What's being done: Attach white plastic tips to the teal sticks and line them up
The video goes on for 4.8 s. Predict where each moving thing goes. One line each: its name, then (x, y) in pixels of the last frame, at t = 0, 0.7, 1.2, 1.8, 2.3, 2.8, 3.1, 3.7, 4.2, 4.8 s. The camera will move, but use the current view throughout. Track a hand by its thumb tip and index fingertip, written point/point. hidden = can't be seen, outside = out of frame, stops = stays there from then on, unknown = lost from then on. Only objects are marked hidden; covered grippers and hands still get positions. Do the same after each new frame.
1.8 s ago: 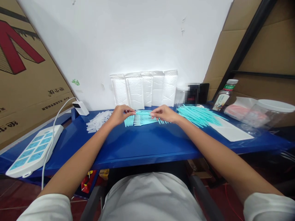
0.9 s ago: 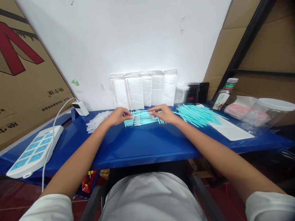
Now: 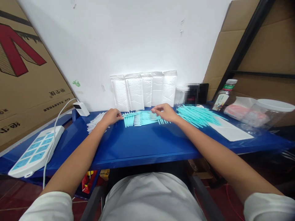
bunch of teal sticks: hidden hidden hidden hidden hidden (184, 114) (184, 113) (183, 102) (158, 110) (156, 124)
handful of white plastic tips: hidden hidden hidden hidden hidden hidden (101, 117) (102, 115) (114, 113) (117, 122)
left hand: (123, 118)/(121, 119) (123, 118)/(120, 118) (108, 126)/(107, 122) (107, 130)/(106, 125) (109, 117)/(101, 113) (108, 120)/(104, 117) (107, 118)/(104, 118) (105, 114)/(103, 115) (118, 101)/(115, 110) (129, 117)/(119, 120)
right hand: (151, 110)/(152, 113) (151, 111)/(152, 114) (152, 111)/(152, 113) (157, 107)/(156, 109) (162, 104)/(162, 105) (178, 113)/(184, 109) (180, 115)/(184, 110) (181, 103)/(182, 104) (156, 111)/(161, 113) (153, 127)/(160, 124)

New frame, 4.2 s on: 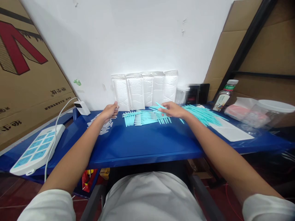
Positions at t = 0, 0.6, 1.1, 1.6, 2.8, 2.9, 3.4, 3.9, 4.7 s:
bunch of teal sticks: (159, 109) (157, 123) (155, 128) hidden hidden hidden hidden hidden hidden
handful of white plastic tips: (115, 112) (118, 121) (118, 124) hidden hidden hidden hidden hidden hidden
teal stick: hidden hidden hidden (156, 130) (149, 115) (149, 115) (148, 115) (147, 115) (141, 109)
white plastic tip: hidden hidden hidden (122, 114) (139, 115) (139, 115) (139, 115) (140, 115) (132, 110)
left hand: (119, 101)/(116, 109) (130, 116)/(120, 119) (125, 119)/(116, 124) (125, 112)/(118, 119) (141, 116)/(142, 116) (141, 116)/(142, 117) (141, 116)/(141, 117) (143, 117)/(142, 117) (134, 111)/(133, 110)
right hand: (157, 111)/(162, 113) (154, 126)/(161, 124) (153, 126)/(158, 127) (158, 133)/(157, 129) (152, 115)/(154, 116) (152, 115)/(154, 116) (153, 116)/(152, 116) (148, 118)/(148, 118) (153, 109)/(154, 111)

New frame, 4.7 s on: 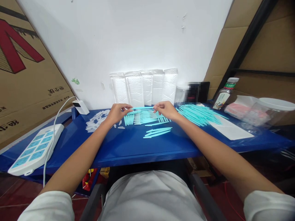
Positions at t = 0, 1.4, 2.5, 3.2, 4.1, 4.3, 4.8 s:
teal stick: (141, 108) (131, 113) hidden hidden hidden hidden hidden
teal stick: (156, 124) (156, 123) (147, 119) (146, 116) (145, 114) (145, 112) (135, 112)
white plastic tip: (131, 109) (123, 115) hidden hidden hidden hidden hidden
white plastic tip: (120, 123) (120, 123) (130, 118) (135, 117) (138, 114) (137, 112) (127, 112)
left hand: (134, 110)/(132, 109) (123, 116)/(120, 117) (132, 122)/(131, 121) (136, 119)/(136, 119) (141, 116)/(139, 114) (139, 113)/(138, 113) (130, 113)/(126, 116)
right hand: (152, 107)/(154, 110) (156, 122)/(158, 121) (152, 119)/(154, 119) (152, 117)/(154, 117) (148, 112)/(151, 114) (149, 110)/(151, 113) (152, 109)/(154, 110)

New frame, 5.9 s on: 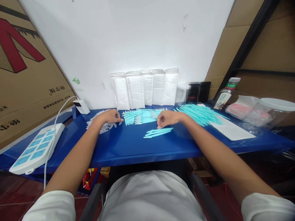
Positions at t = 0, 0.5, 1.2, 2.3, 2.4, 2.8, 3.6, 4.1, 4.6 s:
teal stick: (159, 129) (158, 129) (146, 112) (146, 111) (146, 112) (146, 113) (137, 112) (135, 114) (135, 113)
white plastic tip: (121, 122) (121, 118) (134, 111) (137, 111) (138, 111) (138, 112) (129, 112) (127, 116) (127, 114)
left hand: (123, 122)/(118, 122) (122, 120)/(120, 120) (137, 111)/(134, 111) (139, 110)/(139, 111) (141, 111)/(138, 112) (141, 111)/(138, 113) (131, 112)/(126, 116) (131, 117)/(124, 120) (130, 114)/(125, 119)
right hand: (159, 129)/(160, 127) (159, 131)/(161, 129) (151, 113)/(148, 112) (150, 115)/(147, 112) (150, 115)/(147, 112) (149, 115)/(146, 113) (154, 109)/(153, 110) stops

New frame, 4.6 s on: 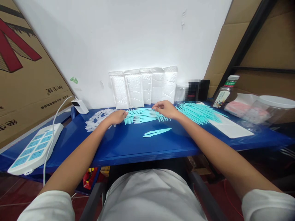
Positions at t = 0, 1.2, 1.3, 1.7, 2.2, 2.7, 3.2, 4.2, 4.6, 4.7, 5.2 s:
teal stick: (157, 131) (157, 131) (157, 131) (157, 131) (157, 131) (156, 131) (156, 127) (147, 115) stops
white plastic tip: hidden hidden hidden hidden hidden (114, 125) (117, 124) (134, 119) (134, 119) (134, 118) (138, 116)
left hand: (129, 113)/(124, 118) (130, 119)/(124, 117) (129, 119)/(124, 117) (128, 118)/(124, 118) (128, 117)/(123, 118) (122, 118)/(119, 117) (116, 127)/(114, 125) (137, 122)/(133, 123) (138, 123)/(134, 123) (138, 123)/(134, 124) (142, 118)/(138, 120)
right hand: (153, 108)/(153, 110) (154, 111)/(153, 113) (154, 111)/(153, 113) (155, 111)/(153, 113) (155, 111)/(153, 113) (158, 132)/(156, 128) (157, 130)/(159, 128) (150, 113)/(150, 115) (151, 117)/(148, 115) stops

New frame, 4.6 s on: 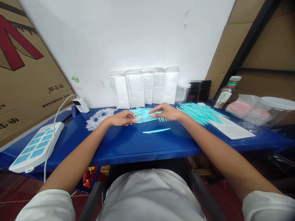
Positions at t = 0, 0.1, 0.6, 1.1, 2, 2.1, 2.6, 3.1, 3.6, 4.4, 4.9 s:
teal stick: (148, 115) (148, 115) (147, 114) (145, 113) (136, 112) (136, 112) hidden hidden hidden hidden hidden
white plastic tip: (135, 118) (135, 118) (139, 116) (139, 113) (127, 112) (127, 112) hidden hidden hidden hidden hidden
left hand: (139, 123)/(134, 123) (138, 123)/(134, 123) (143, 118)/(139, 119) (141, 113)/(140, 112) (128, 111)/(124, 117) (128, 112)/(124, 117) (129, 120)/(121, 120) (129, 120)/(123, 121) (127, 118)/(122, 118) (122, 120)/(117, 118) (115, 128)/(111, 126)
right hand: (151, 117)/(148, 115) (151, 118)/(148, 115) (150, 118)/(147, 116) (148, 113)/(146, 113) (152, 110)/(152, 111) (152, 111)/(152, 112) (152, 112)/(152, 112) (152, 113)/(153, 114) (152, 121)/(153, 122) (158, 135)/(159, 131) (156, 132)/(159, 129)

